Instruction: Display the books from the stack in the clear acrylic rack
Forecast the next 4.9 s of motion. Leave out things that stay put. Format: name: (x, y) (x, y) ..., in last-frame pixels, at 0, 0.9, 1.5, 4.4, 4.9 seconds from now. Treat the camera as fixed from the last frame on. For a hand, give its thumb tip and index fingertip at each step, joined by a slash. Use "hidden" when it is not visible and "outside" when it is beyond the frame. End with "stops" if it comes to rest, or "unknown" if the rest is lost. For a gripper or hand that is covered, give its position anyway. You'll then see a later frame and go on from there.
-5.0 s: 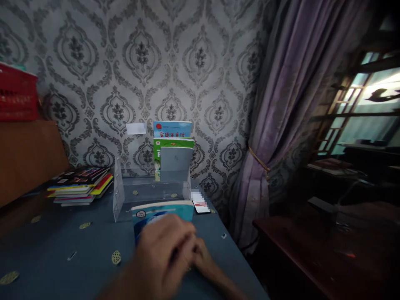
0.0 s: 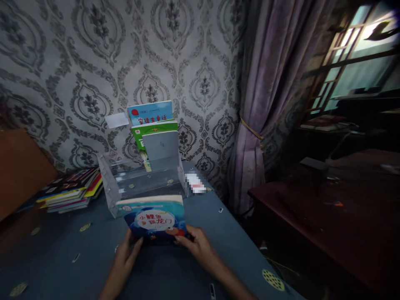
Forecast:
blue carp storybook: (154, 222) (159, 190) (156, 203) (158, 139) (158, 139)
left hand: (140, 237)/(139, 224) (143, 211)/(144, 203) (145, 222)/(143, 215) (142, 154)/(141, 154) unknown
right hand: (175, 236)/(168, 233) (176, 212)/(171, 205) (178, 219)/(175, 218) (172, 147)/(172, 143) (174, 146)/(173, 146)

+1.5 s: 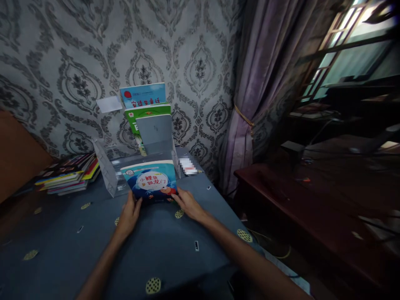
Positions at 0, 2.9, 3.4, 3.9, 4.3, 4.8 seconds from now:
blue carp storybook: (151, 182) (152, 122) (152, 122) (152, 122) (154, 128) (154, 131)
left hand: (142, 197)/(140, 192) (137, 137)/(136, 137) unknown
right hand: (171, 193)/(168, 193) (166, 129)/(166, 126) (168, 129)/(168, 129) (168, 132)/(168, 127) (170, 135)/(171, 133) (171, 136)/(170, 131)

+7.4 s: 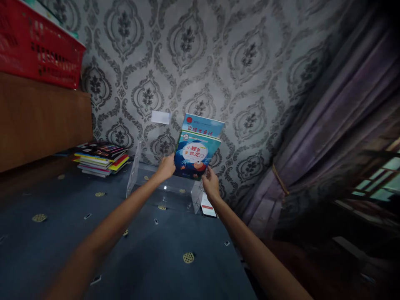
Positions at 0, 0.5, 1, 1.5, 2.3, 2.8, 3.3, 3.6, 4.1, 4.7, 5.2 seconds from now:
left hand: (172, 163)/(178, 157) (172, 165)/(176, 157) (172, 164)/(177, 157) (161, 205)/(167, 206) (157, 225)/(162, 230) (145, 221)/(151, 222) (107, 186)/(112, 183) (110, 156)/(111, 152) (119, 154)/(114, 152) (98, 162)/(104, 158) (106, 159)/(110, 158)

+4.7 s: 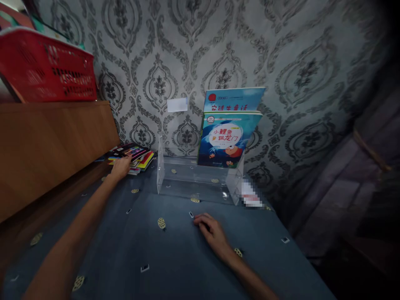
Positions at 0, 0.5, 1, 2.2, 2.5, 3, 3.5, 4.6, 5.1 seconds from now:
black book with pink trim: (126, 153) (126, 153) (125, 157) (130, 164) (130, 165) (128, 171) (128, 181) (135, 214) (185, 263)
left hand: (128, 164)/(132, 160) (133, 160)/(137, 159) (128, 164)/(130, 160) (133, 173)/(134, 162) (132, 179)/(134, 167) (129, 187)/(133, 174) (126, 200)/(132, 182) (131, 233)/(141, 215) (161, 283)/(189, 264)
right hand: (198, 222)/(193, 225) (199, 223)/(194, 226) (198, 224)/(193, 226) (198, 223)/(193, 227) (198, 223)/(194, 227) (198, 224)/(192, 227) (195, 226)/(191, 225) (225, 220)/(220, 218) (212, 232)/(207, 230)

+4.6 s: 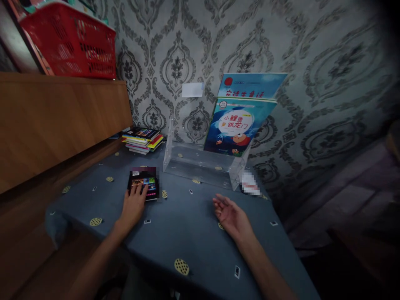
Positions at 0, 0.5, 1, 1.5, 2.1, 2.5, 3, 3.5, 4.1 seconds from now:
black book with pink trim: (143, 183) (181, 222) (175, 205) (175, 207) (188, 210) (188, 210) (189, 208) (188, 210) (184, 206)
left hand: (139, 197)/(148, 185) (160, 233)/(185, 224) (150, 195)/(163, 188) (177, 201)/(181, 194) (190, 204)/(196, 197) (191, 204)/(194, 196) (188, 200)/(192, 193) (187, 199)/(191, 193) (177, 189)/(180, 186)
right hand: (221, 197)/(217, 196) (207, 204)/(204, 203) (202, 210)/(196, 209) (183, 201)/(179, 193) (194, 204)/(194, 194) (194, 203)/(193, 193) (194, 202)/(193, 191) (197, 208)/(199, 194) (202, 237)/(205, 212)

